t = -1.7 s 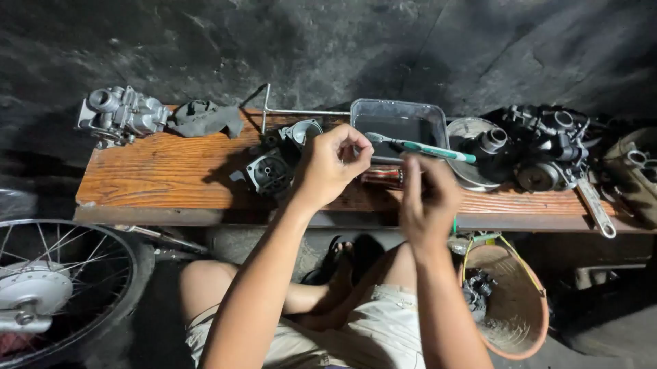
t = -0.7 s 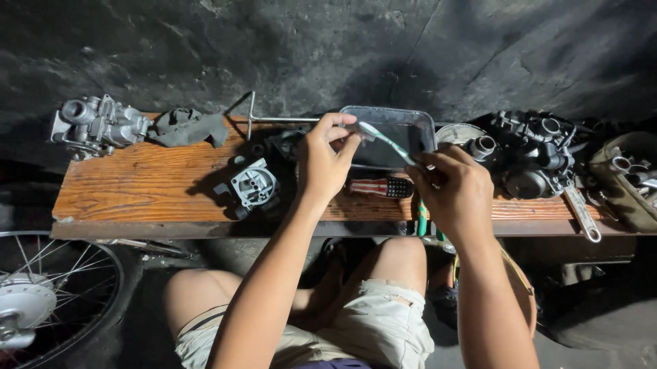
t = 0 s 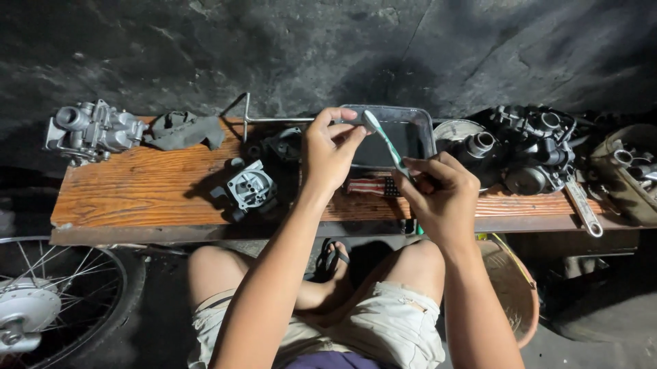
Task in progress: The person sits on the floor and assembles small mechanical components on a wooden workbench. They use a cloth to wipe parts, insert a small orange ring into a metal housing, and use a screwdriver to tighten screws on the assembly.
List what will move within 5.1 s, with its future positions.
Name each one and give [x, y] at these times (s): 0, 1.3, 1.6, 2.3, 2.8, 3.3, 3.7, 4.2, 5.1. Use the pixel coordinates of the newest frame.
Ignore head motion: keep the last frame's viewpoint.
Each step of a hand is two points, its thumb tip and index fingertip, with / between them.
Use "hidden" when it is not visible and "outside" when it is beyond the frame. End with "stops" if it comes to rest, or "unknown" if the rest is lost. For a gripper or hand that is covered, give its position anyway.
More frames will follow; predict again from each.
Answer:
grey cloth rag: [185, 130] [185, 130] [185, 130] [185, 130] [185, 130] [192, 130] [59, 102] [288, 269] [328, 251]
orange ring-shaped carburetor float: hidden [431, 185] [431, 187] hidden hidden [317, 157] [307, 164] [326, 187] [367, 236]
tiny metal float needle valve: [364, 130] [359, 127] [358, 124] [366, 133] [328, 142] [286, 153] [293, 169] [305, 196] [326, 211]
left hand: [363, 129]/[356, 116] [358, 133]/[345, 127] [359, 130]/[346, 124] [366, 138]/[361, 132] [282, 114]/[282, 107] [201, 134]/[195, 136] [55, 133]/[47, 126] [272, 222]/[275, 200] [325, 218]/[329, 209]
right hand: [393, 174]/[404, 165] [403, 176]/[410, 164] [402, 175]/[408, 165] [375, 141]/[372, 135] [349, 159]/[348, 152] [286, 149]/[286, 149] [278, 153]/[281, 157] [319, 193]/[317, 191] [341, 223]/[340, 222]

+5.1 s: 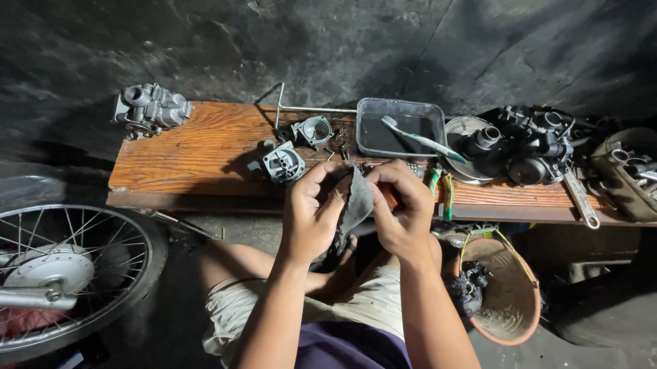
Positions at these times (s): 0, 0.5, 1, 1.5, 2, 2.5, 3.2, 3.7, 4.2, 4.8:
grey cloth rag: [354, 205] [356, 204] [365, 202] [359, 204] [365, 199] [357, 200] [245, 113] [218, 99] [219, 120] [219, 120]
orange ring-shaped carburetor float: [388, 195] [390, 196] [407, 199] [394, 204] [403, 200] [400, 201] [297, 118] [283, 105] [341, 151] [390, 173]
tiny metal float needle valve: [354, 174] [363, 182] [378, 184] [375, 186] [371, 188] [367, 190] [253, 94] [253, 98] [308, 147] [361, 168]
left hand: [353, 178]/[357, 172] [359, 187]/[358, 172] [361, 190]/[359, 172] [359, 192]/[365, 192] [366, 190]/[368, 193] [357, 190]/[361, 192] [227, 101]/[209, 67] [222, 93]/[210, 76] [304, 150]/[309, 141] [357, 172]/[358, 170]
right hand: [367, 183]/[365, 184] [366, 179]/[366, 180] [388, 184]/[386, 187] [368, 193]/[370, 192] [382, 184]/[377, 179] [372, 187]/[372, 181] [260, 96]/[260, 97] [253, 93]/[253, 96] [313, 142]/[311, 148] [403, 173]/[372, 136]

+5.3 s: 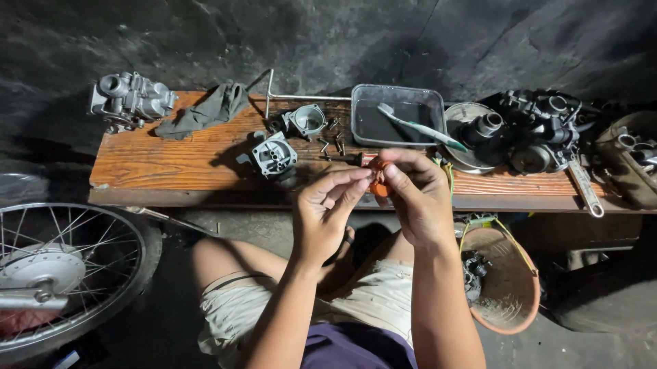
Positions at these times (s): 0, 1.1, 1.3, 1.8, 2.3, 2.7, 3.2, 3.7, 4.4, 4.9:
orange ring-shaped carburetor float: [380, 179] [379, 194] [378, 193] [373, 178] [357, 171] [315, 171] [268, 153] stops
tiny metal float needle valve: [372, 176] [371, 194] [370, 193] [368, 188] [349, 184] hidden hidden hidden hidden hidden
left hand: [368, 183]/[372, 175] [374, 195]/[373, 195] [371, 197]/[372, 194] [365, 193]/[366, 187] [349, 182]/[347, 179] [322, 187]/[319, 181] [272, 183]/[235, 150] [276, 176]/[259, 146] [274, 171]/[264, 152] [278, 170]/[262, 153]
right hand: [388, 171]/[384, 155] [380, 183]/[378, 167] [378, 183]/[380, 169] [363, 198]/[377, 183] [351, 188]/[356, 183] [319, 185]/[319, 181] [278, 168]/[275, 160] [274, 170]/[270, 163] [282, 169]/[274, 137] [285, 162]/[285, 151]

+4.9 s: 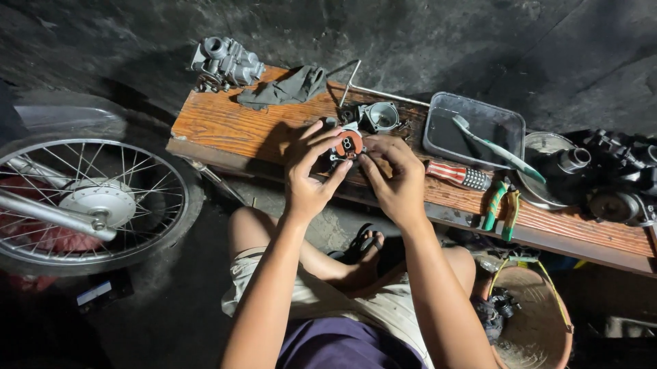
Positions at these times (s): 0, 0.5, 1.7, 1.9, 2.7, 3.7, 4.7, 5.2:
left hand: [352, 160]/[343, 141] [353, 158]/[341, 145] [350, 158]/[341, 133] [351, 158]/[349, 147] [349, 160]/[347, 158] [348, 157]/[348, 139] [351, 157]/[351, 152] [351, 156]/[348, 139]

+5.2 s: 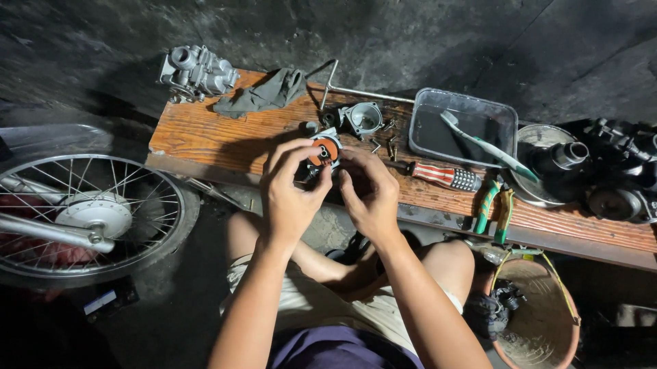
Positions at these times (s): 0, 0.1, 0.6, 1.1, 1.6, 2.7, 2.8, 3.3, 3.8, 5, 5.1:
left hand: [327, 166]/[322, 149] [328, 167]/[316, 137] [327, 165]/[319, 142] [326, 162]/[317, 140] [323, 167]/[322, 156] [316, 161]/[315, 159] [316, 161]/[315, 159] [319, 162]/[316, 158] [330, 165]/[314, 139] [338, 175]/[303, 129] [339, 178]/[305, 131]
right hand: [344, 169]/[343, 152] [345, 170]/[343, 154] [339, 170]/[341, 156] [325, 173]/[336, 156] [326, 172]/[339, 154] [328, 173]/[339, 153] [328, 174]/[337, 153] [328, 172]/[337, 150] [335, 172]/[345, 150] [390, 155]/[395, 152] [394, 155]/[406, 159]

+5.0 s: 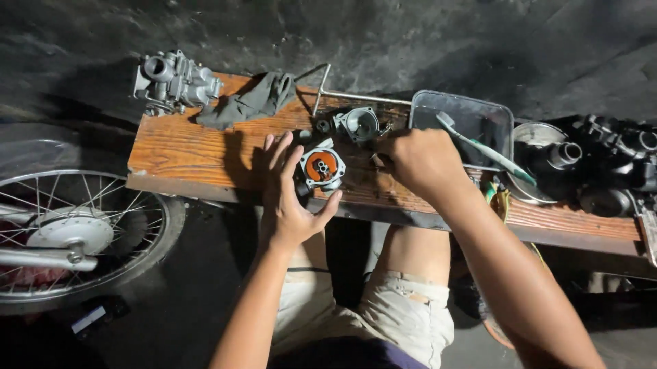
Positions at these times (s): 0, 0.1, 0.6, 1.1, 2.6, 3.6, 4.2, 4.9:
grey cloth rag: [249, 100] [249, 100] [249, 100] [263, 96] [263, 127] [283, 155] stops
orange ring-shaped carburetor float: [321, 166] [321, 166] [321, 166] [321, 166] [321, 166] [321, 171] [324, 164] [388, 187]
open silver carburetor housing: [321, 169] [321, 169] [321, 170] [321, 170] [321, 170] [321, 174] [326, 170] [385, 191]
thin metal float hinge pin: hidden hidden hidden [305, 124] [263, 116] [431, 196] [407, 202] [468, 195]
left hand: [340, 190]/[301, 146] [340, 192]/[303, 147] [342, 197]/[306, 148] [257, 124]/[256, 104] [260, 128]/[260, 119] [342, 201]/[316, 153] [356, 204]/[322, 153] [403, 223]/[388, 171]
right hand: [387, 159]/[391, 156] [390, 158]/[402, 162] [383, 161]/[394, 164] [311, 125]/[306, 113] [272, 128]/[261, 96] [444, 199]/[435, 193] [412, 201]/[405, 197] [480, 200]/[472, 194]

